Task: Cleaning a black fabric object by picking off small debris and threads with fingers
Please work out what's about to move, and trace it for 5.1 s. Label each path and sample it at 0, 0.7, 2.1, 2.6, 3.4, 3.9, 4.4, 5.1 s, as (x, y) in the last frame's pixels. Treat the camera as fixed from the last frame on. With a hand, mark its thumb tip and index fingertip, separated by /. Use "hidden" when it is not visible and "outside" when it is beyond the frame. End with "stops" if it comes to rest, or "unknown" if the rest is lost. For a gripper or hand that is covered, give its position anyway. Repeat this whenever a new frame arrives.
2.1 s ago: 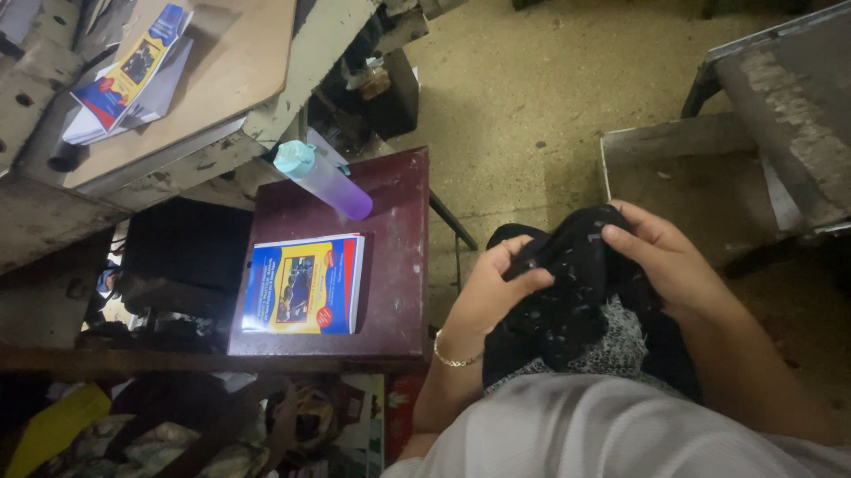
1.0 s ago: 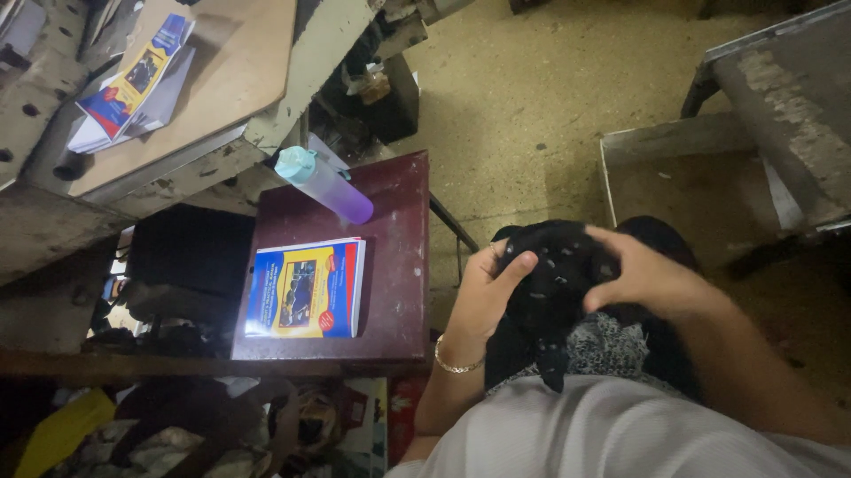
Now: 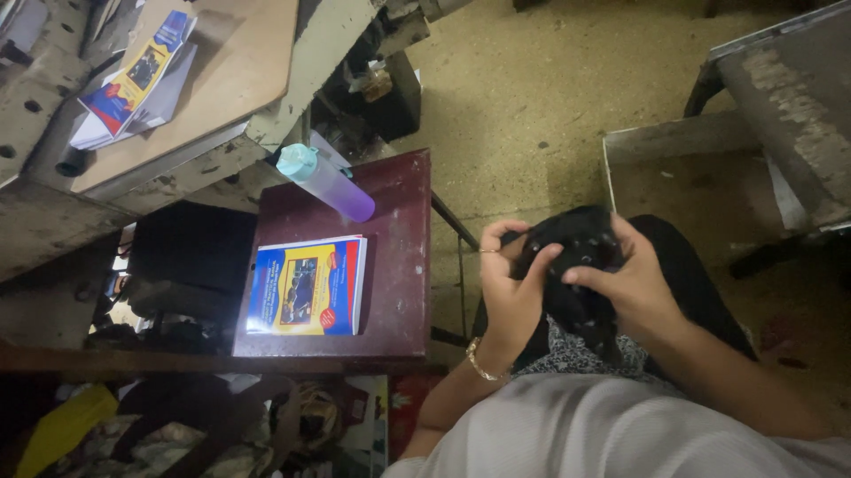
black speckled fabric: (574, 268) (593, 267) (591, 279) (590, 279) (593, 277) (599, 275) (592, 279) (598, 271)
left hand: (558, 243)/(528, 228) (556, 255)/(546, 255) (543, 270)/(543, 279) (555, 280)/(551, 281) (551, 266)/(548, 273) (558, 276)/(562, 280) (553, 269)/(551, 272) (567, 273)/(563, 269)
right hand: (562, 276)/(575, 220) (568, 265)/(600, 217) (560, 285)/(590, 261) (547, 291)/(583, 260) (569, 281)/(586, 255) (576, 281)/(607, 262) (571, 282)/(578, 262) (552, 272)/(585, 237)

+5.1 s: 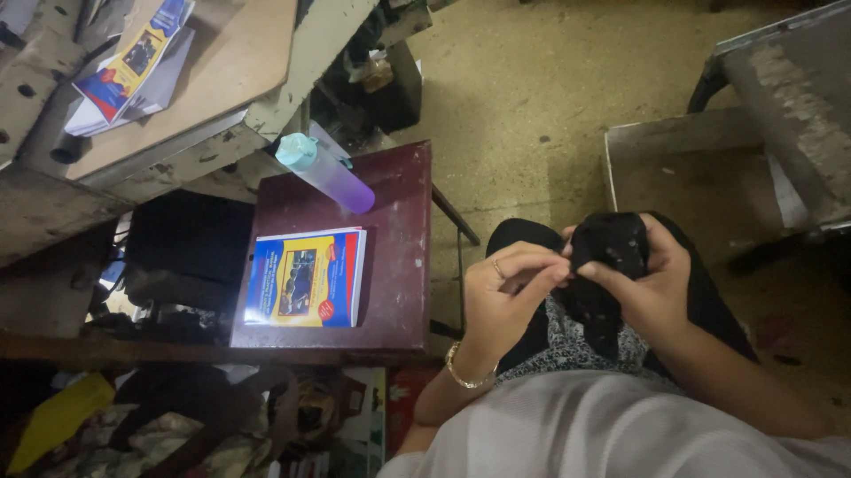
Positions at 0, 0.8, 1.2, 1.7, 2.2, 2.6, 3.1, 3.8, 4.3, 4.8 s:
black speckled fabric: (602, 266) (594, 270) (595, 268) (593, 270) (596, 273) (607, 260) (612, 258) (595, 259) (609, 244) (575, 281)
left hand: (571, 268)/(567, 263) (564, 272)/(558, 275) (561, 268)/(556, 267) (564, 275)/(558, 275) (490, 247)/(493, 259) (455, 218)/(457, 220) (436, 209)/(430, 207) (575, 268)/(566, 244) (561, 261)/(516, 290) (558, 251)/(508, 287)
right hand: (555, 266)/(590, 232) (555, 275)/(584, 249) (569, 272)/(596, 255) (555, 273)/(585, 254) (609, 237)/(585, 225) (630, 213)/(596, 197) (642, 199)/(612, 198) (619, 212)/(587, 199) (658, 190)/(658, 174) (588, 271)/(586, 260)

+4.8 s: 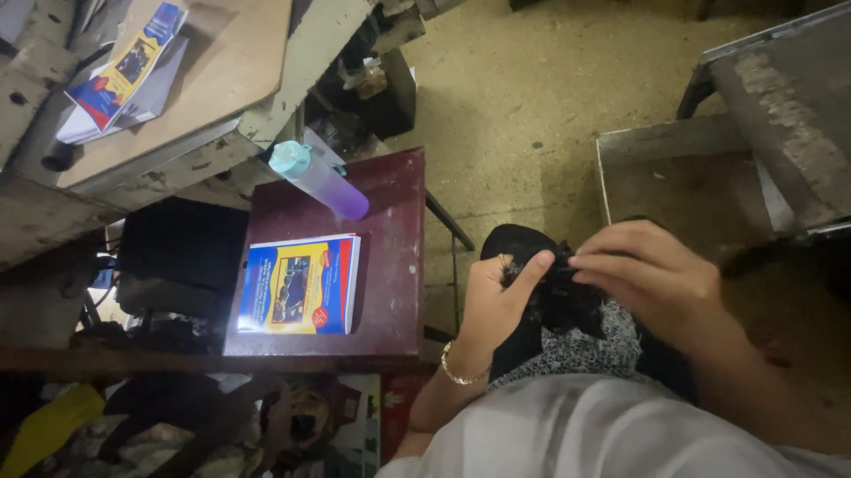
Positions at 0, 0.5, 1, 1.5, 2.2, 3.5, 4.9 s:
black speckled fabric: (564, 285) (551, 280) (533, 280) (507, 268) (530, 278) (528, 278) (541, 280)
left hand: (547, 256)/(499, 292) (539, 247)/(501, 290) (537, 248)/(515, 280) (491, 224)/(482, 245) (531, 256)/(524, 278) (531, 252)/(503, 287) (501, 252)/(496, 292)
right hand: (575, 276)/(573, 265) (575, 275)/(564, 268) (556, 293)/(552, 279) (537, 312)/(528, 303) (552, 278)/(553, 274) (547, 261)/(548, 255) (597, 232)/(590, 234)

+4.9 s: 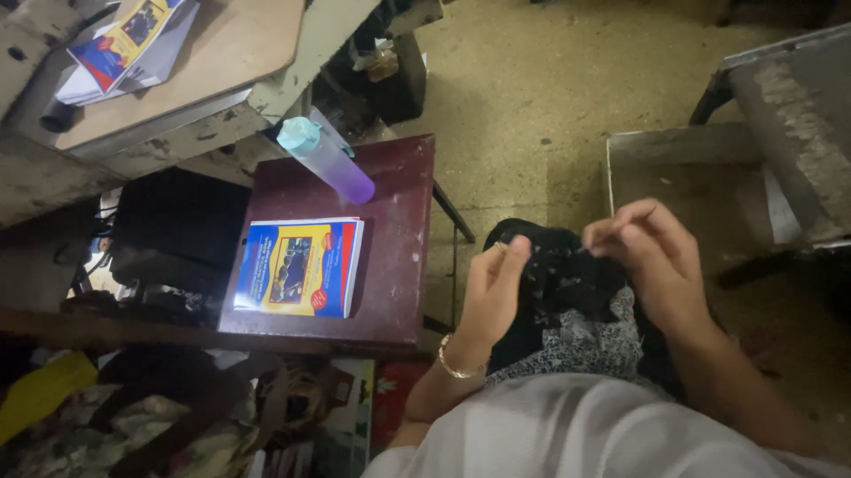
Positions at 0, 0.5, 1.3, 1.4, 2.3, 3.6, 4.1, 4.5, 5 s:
black speckled fabric: (561, 274) (562, 267) (585, 274) (576, 276) (570, 272) (578, 267) (586, 274) (573, 269) (626, 253)
left hand: (522, 242)/(513, 283) (529, 248)/(539, 261) (579, 265)/(548, 283) (581, 265)/(573, 275) (572, 258)/(517, 285) (576, 253)/(532, 284) (576, 253)/(541, 279) (570, 246)/(556, 269) (615, 229)/(565, 254)
right hand: (622, 229)/(614, 231) (731, 171)/(711, 183) (620, 257)/(627, 253) (593, 264)/(594, 256) (584, 245)/(585, 247) (596, 253)/(594, 251) (611, 244)/(611, 245) (583, 237)/(587, 236) (643, 220)/(653, 222)

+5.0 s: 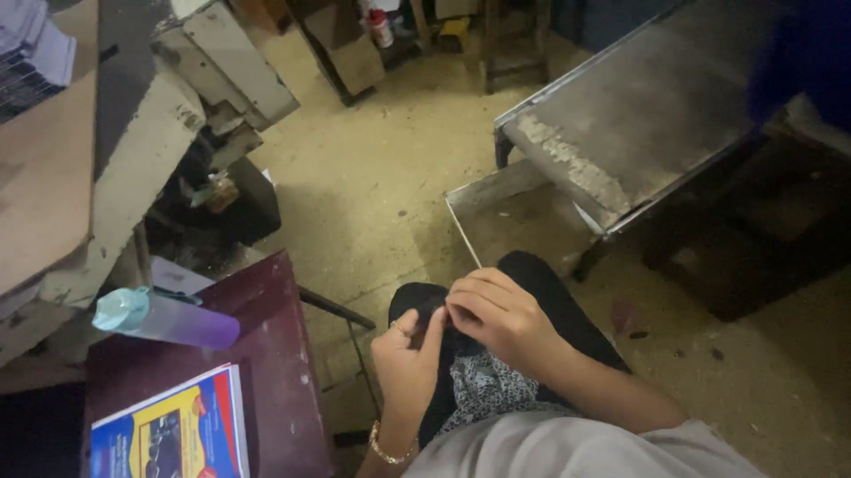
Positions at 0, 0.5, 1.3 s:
black speckled fabric: (449, 332) (517, 320) (608, 331)
left hand: (439, 311)/(408, 350) (509, 308)/(490, 324) (594, 296)/(601, 310)
right hand: (445, 305)/(452, 305) (558, 271)/(555, 280) outside

